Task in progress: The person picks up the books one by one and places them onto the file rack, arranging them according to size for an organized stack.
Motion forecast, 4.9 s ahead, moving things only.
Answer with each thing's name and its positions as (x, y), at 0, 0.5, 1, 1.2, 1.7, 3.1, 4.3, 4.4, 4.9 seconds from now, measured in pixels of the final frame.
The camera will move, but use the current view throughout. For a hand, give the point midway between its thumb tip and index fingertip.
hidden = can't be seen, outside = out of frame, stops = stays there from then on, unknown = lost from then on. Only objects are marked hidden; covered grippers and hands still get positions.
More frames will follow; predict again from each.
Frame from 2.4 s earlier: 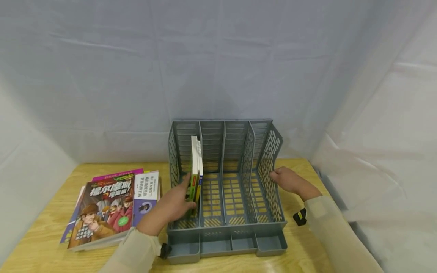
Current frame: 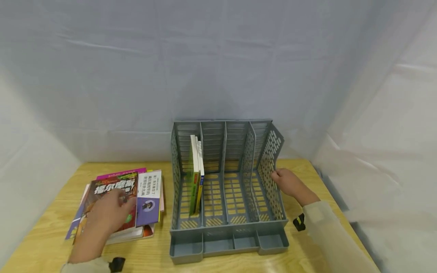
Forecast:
red-brown cartoon detective book: (109, 203) (104, 207) (101, 211) (96, 208) (72, 168) (181, 163) (190, 173) stops

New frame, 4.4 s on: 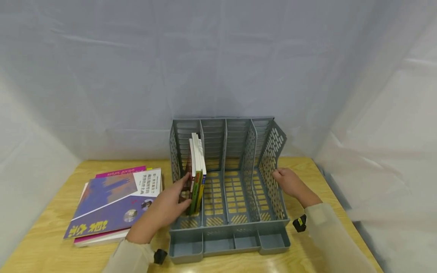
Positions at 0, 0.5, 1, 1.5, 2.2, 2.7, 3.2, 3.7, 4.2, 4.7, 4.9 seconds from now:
left hand: (186, 184) (183, 183) (168, 209) (169, 211) (111, 184) (121, 186) (123, 187) (123, 188) (120, 182) (116, 183) (114, 185)

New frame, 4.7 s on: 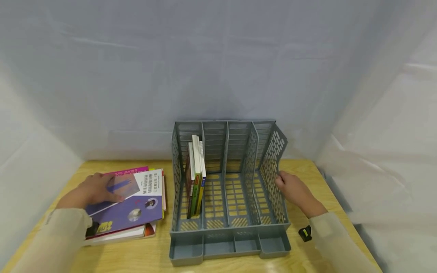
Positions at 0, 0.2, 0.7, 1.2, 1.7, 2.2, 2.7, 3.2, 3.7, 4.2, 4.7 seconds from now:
purple and white art book: (122, 202) (122, 204) (123, 200) (121, 181) (107, 174) (143, 177) (118, 170) (120, 169) (121, 167) (128, 167) (126, 166)
left hand: (116, 185) (114, 186) (106, 185) (92, 178) (75, 178) (132, 185) (117, 194) (116, 195) (117, 194) stops

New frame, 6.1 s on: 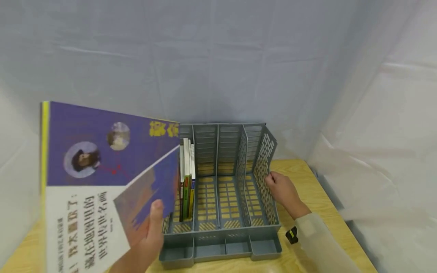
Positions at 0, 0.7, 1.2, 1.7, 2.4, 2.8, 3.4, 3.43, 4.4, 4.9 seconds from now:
purple and white art book: (111, 186) (201, 161) (217, 164) (216, 172) (216, 171) (215, 176) stops
pink crab picture book: (115, 204) (115, 204) (115, 204) (115, 204) (115, 204) (115, 204) (121, 202) (121, 202) (121, 209) (112, 189)
left hand: (150, 186) (201, 178) (212, 181) (217, 190) (212, 191) (191, 199) (116, 187) (116, 188) (108, 196) (96, 180)

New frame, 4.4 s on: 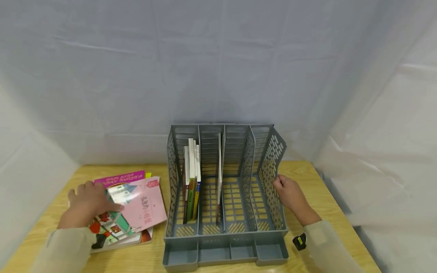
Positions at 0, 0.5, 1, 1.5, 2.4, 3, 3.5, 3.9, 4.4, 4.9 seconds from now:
pink crab picture book: (124, 209) (115, 190) (119, 173) (121, 174) (124, 174) (128, 173) (130, 173) (130, 173) (118, 167) hidden
left hand: (111, 196) (98, 180) (115, 178) (121, 185) (122, 187) (124, 187) (125, 187) (125, 188) (121, 183) unknown

